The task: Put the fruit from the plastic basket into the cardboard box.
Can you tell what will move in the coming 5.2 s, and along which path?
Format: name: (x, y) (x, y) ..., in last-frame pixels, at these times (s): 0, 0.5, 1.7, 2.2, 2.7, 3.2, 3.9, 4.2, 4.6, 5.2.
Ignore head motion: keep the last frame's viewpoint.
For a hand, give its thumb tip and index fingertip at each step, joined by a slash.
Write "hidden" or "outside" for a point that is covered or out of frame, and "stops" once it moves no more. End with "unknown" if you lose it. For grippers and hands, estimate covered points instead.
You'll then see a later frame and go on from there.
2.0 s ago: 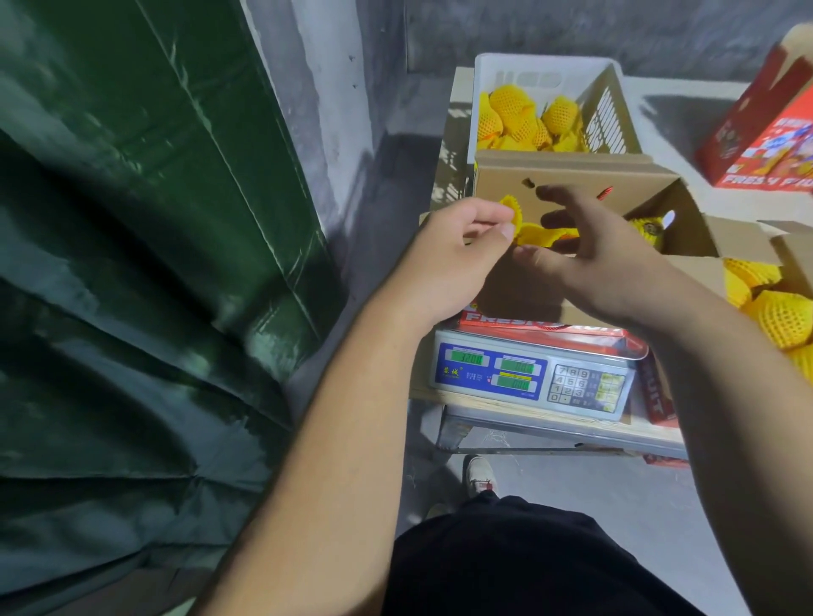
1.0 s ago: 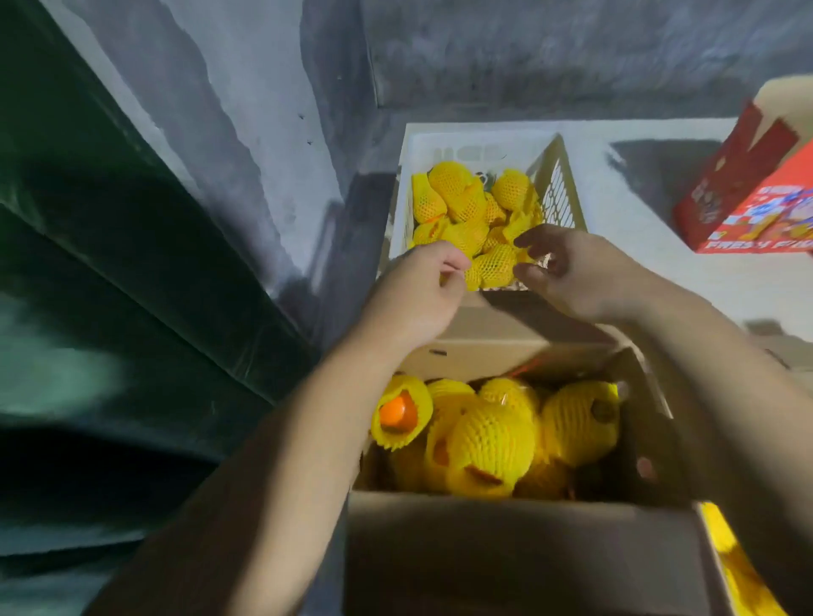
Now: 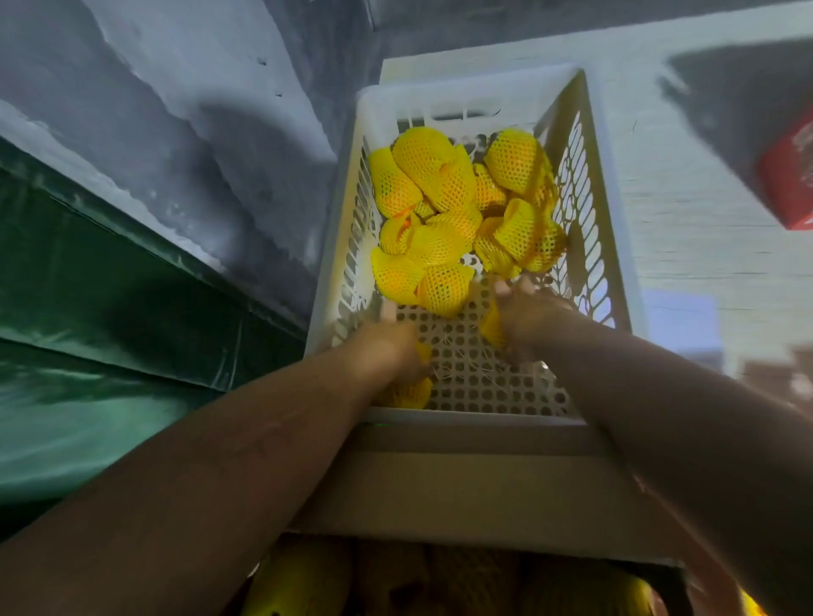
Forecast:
fruit in yellow foam net: (414, 357) (422, 345) (380, 258) (293, 486) outside stops
fruit in yellow foam net: (499, 325) (495, 340) (469, 276) outside outside hidden hidden hidden hidden hidden
left hand: (429, 364)/(409, 331) (418, 361)/(406, 303) (391, 299)/(345, 255) outside/(56, 604) outside outside unknown
right hand: (525, 352)/(504, 284) (494, 368)/(494, 314) (455, 309)/(431, 246) outside outside unknown

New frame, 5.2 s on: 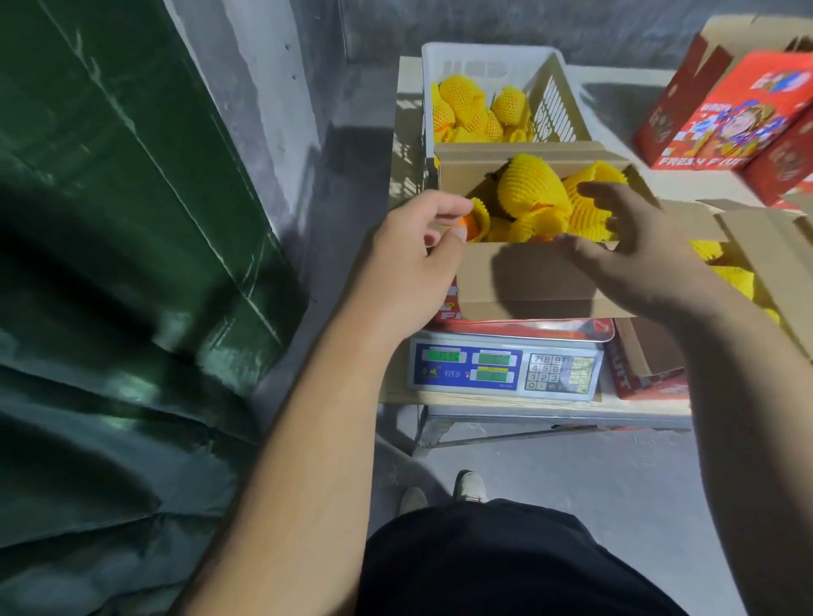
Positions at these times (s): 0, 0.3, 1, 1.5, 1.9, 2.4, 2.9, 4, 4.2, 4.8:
fruit in yellow foam net: hidden hidden hidden hidden hidden hidden hidden (497, 135) (497, 135) (483, 155)
left hand: (459, 227)/(475, 205) (455, 234)/(469, 204) (440, 231)/(460, 208) (451, 261)/(469, 237) (437, 285)/(453, 260) (403, 321)/(428, 292) (433, 218)/(451, 201) (536, 115)/(541, 117) (503, 144)/(504, 150) (505, 164)/(501, 175)
right hand: (556, 239)/(575, 191) (529, 236)/(515, 199) (566, 206)/(563, 166) (545, 248)/(546, 230) (563, 288)/(555, 274) (567, 304)/(554, 275) (545, 216)/(544, 183) (543, 121)/(542, 128) (505, 161)/(495, 154) (494, 188)/(480, 150)

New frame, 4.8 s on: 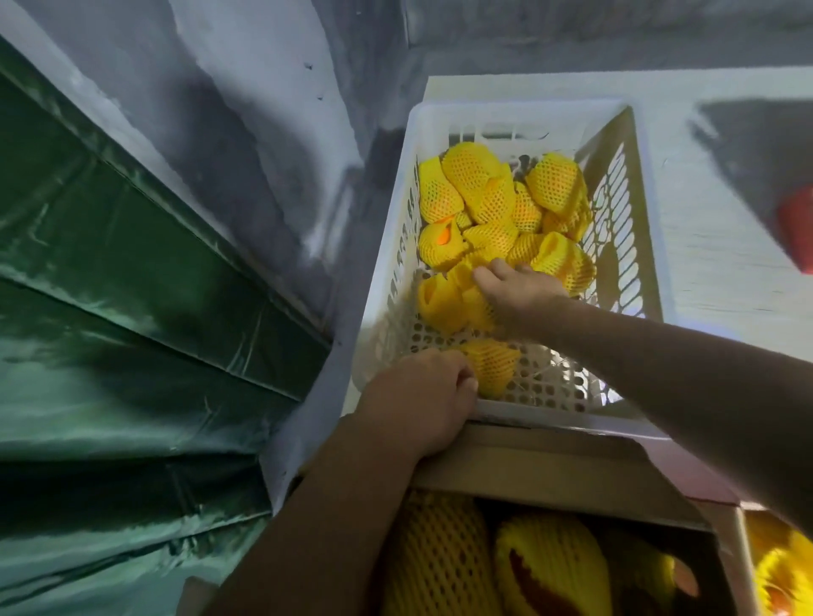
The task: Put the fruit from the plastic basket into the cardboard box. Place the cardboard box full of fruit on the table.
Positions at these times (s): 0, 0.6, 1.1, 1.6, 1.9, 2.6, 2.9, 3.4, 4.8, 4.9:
open red cardboard fruit box: (521, 546) (521, 546) (521, 546) (521, 546) (521, 546) (521, 546) (485, 554) (465, 568) outside outside
fruit in yellow foam net: (478, 290) (413, 514) outside outside outside outside stops
left hand: (475, 372)/(474, 376) (344, 486)/(370, 471) outside outside outside outside outside/(364, 589) (338, 599)/(282, 485) outside outside
right hand: (494, 336)/(478, 275) (364, 579)/(385, 470) outside outside outside outside outside/(665, 568) outside/(648, 584) unknown

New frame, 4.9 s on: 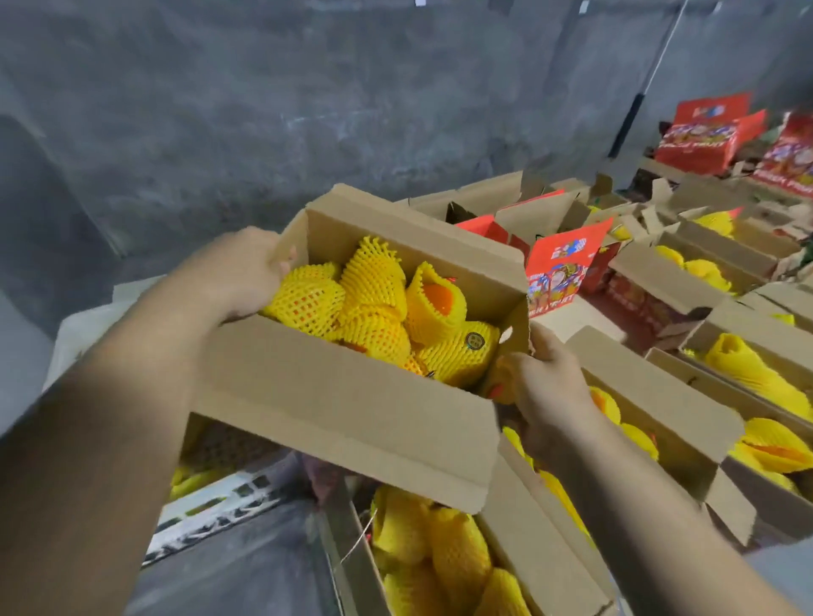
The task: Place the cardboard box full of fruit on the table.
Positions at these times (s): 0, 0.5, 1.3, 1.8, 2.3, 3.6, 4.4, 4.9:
open red cardboard fruit box: (375, 337) (409, 351) (384, 404) (389, 380) (388, 373) stops
open red cardboard fruit box: (553, 254) (553, 254) (553, 254) (553, 254) (553, 254) (553, 254) (545, 296) (533, 309)
left hand: (289, 262)/(287, 269) (392, 273)/(391, 276) (391, 330)/(378, 316) (395, 408)/(375, 389) (614, 407)/(623, 385) (598, 262)/(596, 247) (598, 297)/(598, 290) (596, 308)/(539, 299)
right hand: (507, 367)/(498, 318) (432, 396)/(430, 385) (432, 370)/(423, 359) (439, 365)/(436, 370) (620, 374)/(609, 357) (650, 256)/(650, 253) (651, 293)/(630, 271) (628, 320)/(609, 298)

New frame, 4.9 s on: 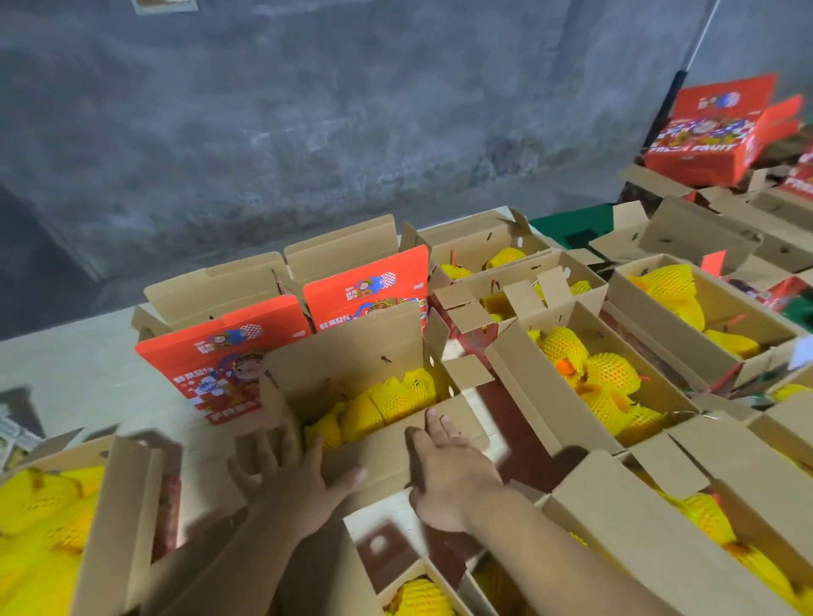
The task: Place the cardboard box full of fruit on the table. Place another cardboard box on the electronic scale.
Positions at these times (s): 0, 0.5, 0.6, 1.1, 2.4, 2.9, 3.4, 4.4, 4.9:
open red cardboard fruit box: (368, 406) (371, 403) (368, 404) (366, 406) (313, 362) outside hidden outside hidden
left hand: (360, 459)/(317, 423) (375, 465)/(327, 407) (375, 462)/(321, 397) (382, 462)/(303, 395) (233, 458)/(220, 462) outside unknown
right hand: (412, 480)/(413, 428) (424, 398)/(456, 355) (425, 398)/(455, 354) (421, 401)/(443, 339) (449, 367)/(397, 350) outside unknown

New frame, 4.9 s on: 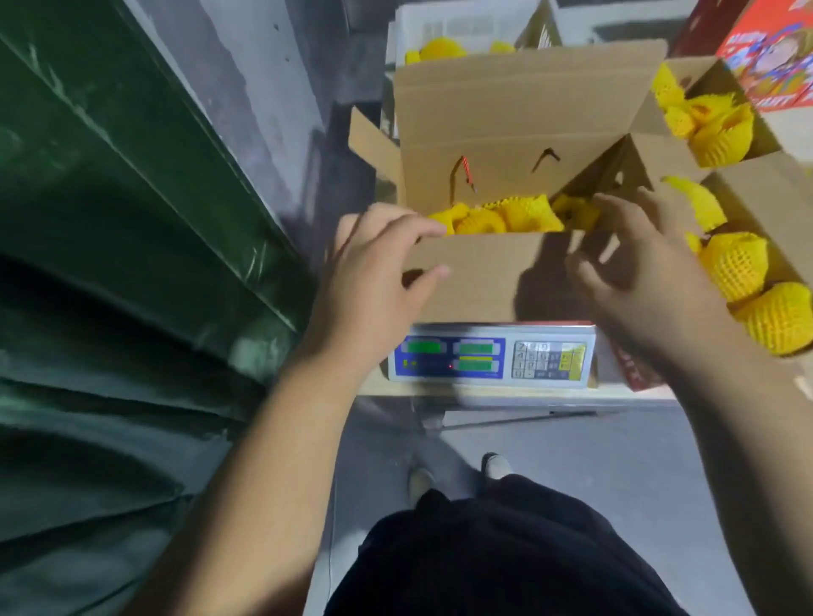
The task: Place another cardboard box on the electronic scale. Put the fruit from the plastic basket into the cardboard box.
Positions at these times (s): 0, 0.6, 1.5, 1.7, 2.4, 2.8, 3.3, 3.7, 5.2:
open red cardboard fruit box: (508, 210) (533, 222) (521, 191) (523, 211) (499, 264) (485, 307) (497, 328) stops
fruit in yellow foam net: hidden hidden hidden hidden hidden (436, 155) (436, 155) (449, 171) (471, 95)
pair of fruits in yellow foam nets: hidden hidden hidden hidden (515, 97) (515, 97) (515, 97) (508, 110) (514, 32)
left hand: (442, 268)/(439, 227) (388, 291)/(399, 275) (482, 95)/(484, 83) (506, 76)/(497, 69) (500, 19)/(472, 72) (487, 142)/(482, 142) (500, 122)/(494, 125) (448, 162)/(434, 144) (501, 73)/(482, 51)
right hand: (573, 258)/(595, 203) (560, 295)/(540, 265) (532, 129)/(526, 70) (527, 126)/(526, 65) (518, 28)/(536, 53) (497, 135)/(485, 121) (521, 126)/(512, 109) (510, 150)/(511, 127) (494, 82)/(502, 55)

